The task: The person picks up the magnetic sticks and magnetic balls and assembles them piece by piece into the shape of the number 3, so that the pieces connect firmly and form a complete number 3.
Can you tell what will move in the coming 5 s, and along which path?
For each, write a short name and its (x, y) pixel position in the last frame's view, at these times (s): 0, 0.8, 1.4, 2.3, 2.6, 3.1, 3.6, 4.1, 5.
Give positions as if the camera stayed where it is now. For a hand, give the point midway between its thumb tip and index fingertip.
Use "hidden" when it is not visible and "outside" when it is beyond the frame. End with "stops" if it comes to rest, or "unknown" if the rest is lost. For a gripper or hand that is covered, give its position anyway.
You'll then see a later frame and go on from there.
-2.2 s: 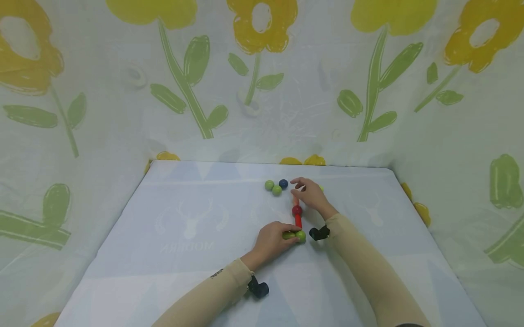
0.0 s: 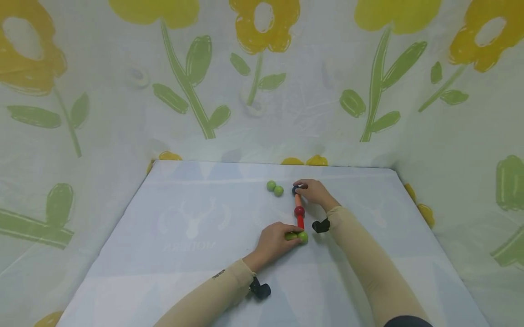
yellow-green magnetic stick: hidden hidden hidden hidden hidden (320, 196) (320, 197) (320, 196) (299, 187)
right hand: (294, 189) (295, 190) (297, 191) (303, 190) (311, 190) (320, 196) (321, 199) (320, 197) (298, 189)

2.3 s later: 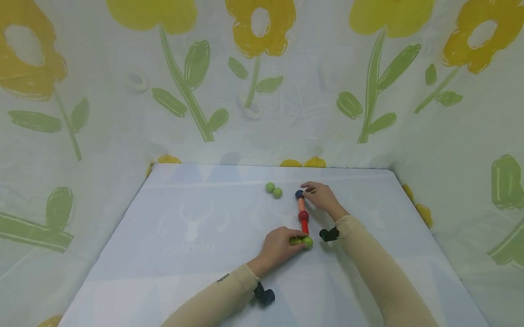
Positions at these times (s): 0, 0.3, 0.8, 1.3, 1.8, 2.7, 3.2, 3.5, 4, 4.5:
yellow-green magnetic stick: hidden hidden (319, 197) (319, 198) (318, 197) (297, 189) (291, 191) (291, 192) stops
right hand: (302, 191) (309, 191) (319, 197) (319, 200) (319, 198) (297, 190) (290, 193) stops

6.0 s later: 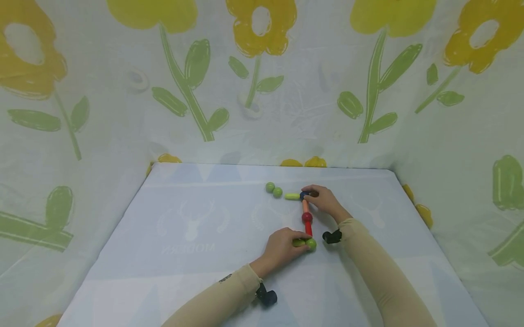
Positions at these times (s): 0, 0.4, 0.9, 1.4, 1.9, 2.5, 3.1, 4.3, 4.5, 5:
left hand: (310, 244) (310, 244) (292, 221) (274, 206) (271, 196) (276, 193) stops

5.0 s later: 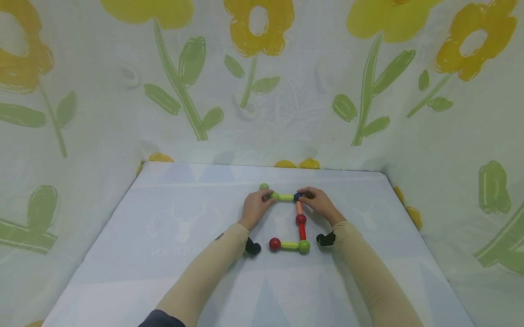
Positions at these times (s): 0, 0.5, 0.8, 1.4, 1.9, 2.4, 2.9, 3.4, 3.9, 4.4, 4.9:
yellow-green magnetic stick: hidden hidden hidden (311, 192) (311, 195) (310, 202) (313, 211) (311, 208) (296, 208) (287, 215) (287, 217)
right hand: (297, 196) (297, 196) (298, 195) (312, 193) (312, 197) (313, 204) (315, 213) (312, 211) (297, 211) (289, 218) (288, 219)

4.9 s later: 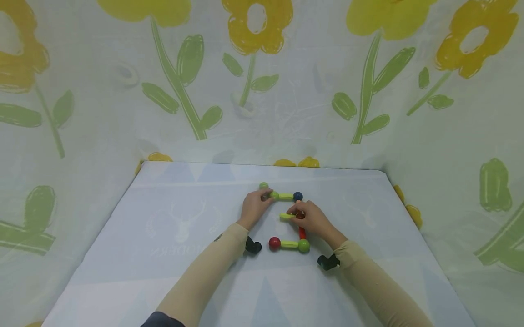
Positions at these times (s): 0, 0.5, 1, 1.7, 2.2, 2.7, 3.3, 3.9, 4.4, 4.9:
green magnetic ball: (264, 186) (264, 186) (264, 186) (264, 186) (264, 186) (264, 186) (264, 187) (263, 189) (262, 196) (264, 205)
left hand: (272, 196) (272, 196) (272, 196) (272, 196) (271, 195) (258, 189) (263, 187) (262, 189) (261, 196) (263, 206)
right hand: (288, 219) (288, 219) (291, 217) (298, 218) stops

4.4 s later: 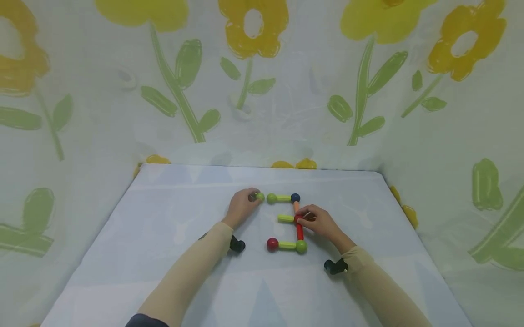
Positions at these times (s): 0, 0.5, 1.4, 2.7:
green magnetic ball: (260, 197) (261, 206) (273, 217) (270, 215)
left hand: (259, 197) (261, 207) (272, 217) (270, 216)

